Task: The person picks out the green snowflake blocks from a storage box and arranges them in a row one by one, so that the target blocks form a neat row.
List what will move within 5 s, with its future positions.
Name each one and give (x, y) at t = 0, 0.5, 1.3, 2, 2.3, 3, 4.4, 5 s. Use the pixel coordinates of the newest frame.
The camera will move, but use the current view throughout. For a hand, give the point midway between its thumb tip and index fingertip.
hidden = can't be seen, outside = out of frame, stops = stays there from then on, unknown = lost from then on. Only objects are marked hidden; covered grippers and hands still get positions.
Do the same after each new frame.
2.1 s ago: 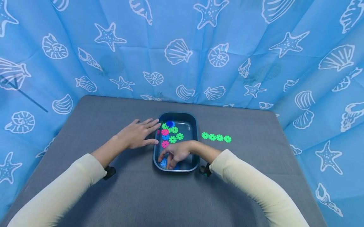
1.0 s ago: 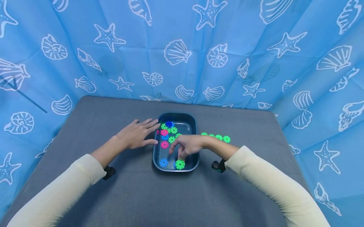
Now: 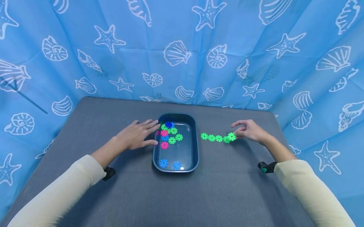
green snowflake block: (179, 137) (179, 137) (179, 137) (179, 137) (179, 137) (179, 137) (166, 144) (160, 147)
right hand: (237, 130) (245, 135) (243, 137) (227, 123) (210, 118) (183, 128) (170, 135) (164, 143)

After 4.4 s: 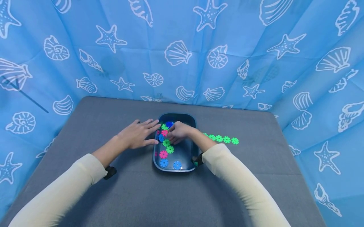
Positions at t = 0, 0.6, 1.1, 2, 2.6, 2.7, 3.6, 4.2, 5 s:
green snowflake block: (167, 143) (160, 147) (159, 150) (161, 153) (190, 144) (197, 139) (245, 139) stops
right hand: (170, 135) (165, 143) (162, 140) (165, 141) (196, 141) (204, 138) (252, 139) (252, 138) (215, 122)

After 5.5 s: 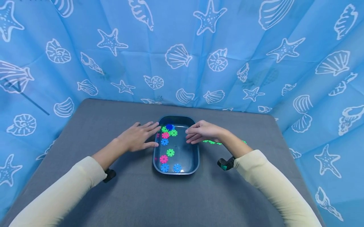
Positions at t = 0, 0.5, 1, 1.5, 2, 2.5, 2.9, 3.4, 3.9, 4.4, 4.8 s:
green snowflake block: (171, 153) (171, 153) (169, 151) (165, 149) (160, 149) (157, 151) (157, 154) (157, 158) (157, 161) (160, 161) (180, 157)
right hand: (189, 133) (178, 145) (174, 146) (170, 143) (164, 148) (161, 151) (160, 152) (159, 155) (159, 157) (165, 159) (185, 155)

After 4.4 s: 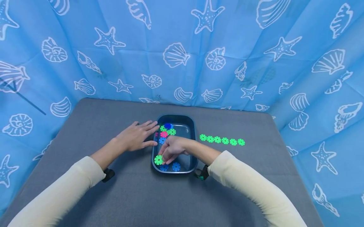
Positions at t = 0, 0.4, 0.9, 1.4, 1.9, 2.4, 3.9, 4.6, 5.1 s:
green snowflake block: (159, 160) (179, 155) (216, 137) (241, 136) (248, 143) stops
green snowflake block: (172, 132) (172, 132) (172, 132) (172, 132) (172, 132) (172, 132) (171, 131) (165, 133) (161, 136)
right hand: (164, 158) (183, 154) (222, 138) (247, 136) (255, 143) (255, 141) (178, 125) (171, 128) (167, 134)

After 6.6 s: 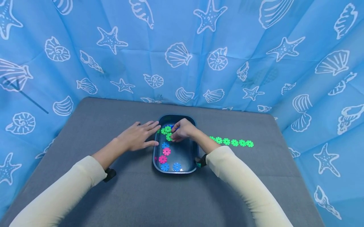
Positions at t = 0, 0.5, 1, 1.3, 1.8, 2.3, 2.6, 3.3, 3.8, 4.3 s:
green snowflake block: (169, 137) (188, 139) (223, 140) (242, 143) (256, 144) stops
right hand: (174, 135) (194, 137) (229, 138) (248, 142) (262, 144) (265, 147) (265, 144) (234, 122) (204, 112) (185, 116)

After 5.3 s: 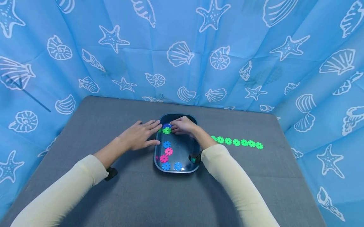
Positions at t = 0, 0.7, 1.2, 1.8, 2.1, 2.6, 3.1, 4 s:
green snowflake block: (167, 131) (164, 133) (161, 134) (161, 133) (163, 132) (164, 133) (174, 129) (225, 133)
right hand: (174, 124) (171, 130) (166, 135) (165, 135) (167, 134) (170, 134) (180, 128) (232, 132)

